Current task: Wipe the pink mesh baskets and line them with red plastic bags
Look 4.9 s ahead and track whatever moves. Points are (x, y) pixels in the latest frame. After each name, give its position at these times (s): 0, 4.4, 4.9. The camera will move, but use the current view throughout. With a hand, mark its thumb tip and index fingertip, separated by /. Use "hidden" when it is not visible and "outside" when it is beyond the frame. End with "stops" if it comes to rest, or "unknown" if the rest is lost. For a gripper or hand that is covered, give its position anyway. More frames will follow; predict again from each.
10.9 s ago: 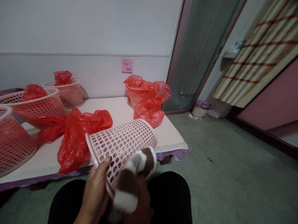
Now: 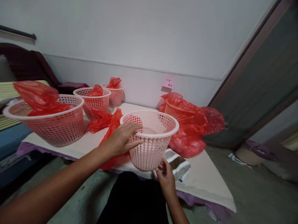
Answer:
pink mesh basket: (149, 140) (141, 143) (141, 143)
red plastic bag: (113, 134) hidden (128, 107)

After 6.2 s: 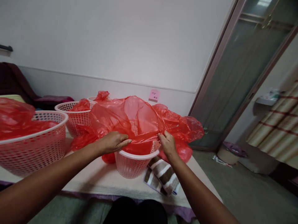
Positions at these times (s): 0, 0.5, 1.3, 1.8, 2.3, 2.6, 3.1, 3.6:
pink mesh basket: (134, 161) (134, 161) (134, 161) (139, 154) (135, 153) (130, 156) (130, 163) (127, 168)
red plastic bag: (127, 124) (123, 126) (128, 127) (132, 133) (129, 137) (126, 143) (125, 147) (126, 144)
left hand: (130, 143)/(123, 147) (132, 161)/(127, 163) (141, 130)/(136, 137) unknown
right hand: (159, 134)/(159, 138) (154, 125)/(161, 115) (155, 133)/(155, 129) (158, 134)/(155, 134) (157, 130)/(154, 128) (157, 132)/(155, 130) (159, 136)/(156, 134) (157, 135)/(156, 132)

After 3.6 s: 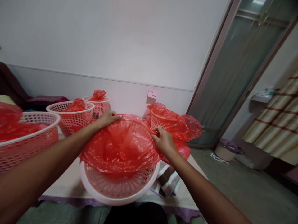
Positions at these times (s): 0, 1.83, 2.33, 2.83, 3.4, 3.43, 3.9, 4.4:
pink mesh basket: (120, 174) (121, 162) (122, 157) (116, 171) (117, 183) (117, 183) (114, 183) (119, 181)
red plastic bag: (121, 146) (121, 142) (121, 140) (117, 149) (119, 157) (118, 157) (117, 152) (119, 151)
right hand: (154, 136)/(153, 132) (152, 136)/(154, 137) (151, 136)/(154, 137) (151, 141)/(151, 140) (152, 133)/(155, 136) (152, 133)/(155, 136) (154, 129)/(154, 133) (155, 130)/(153, 128)

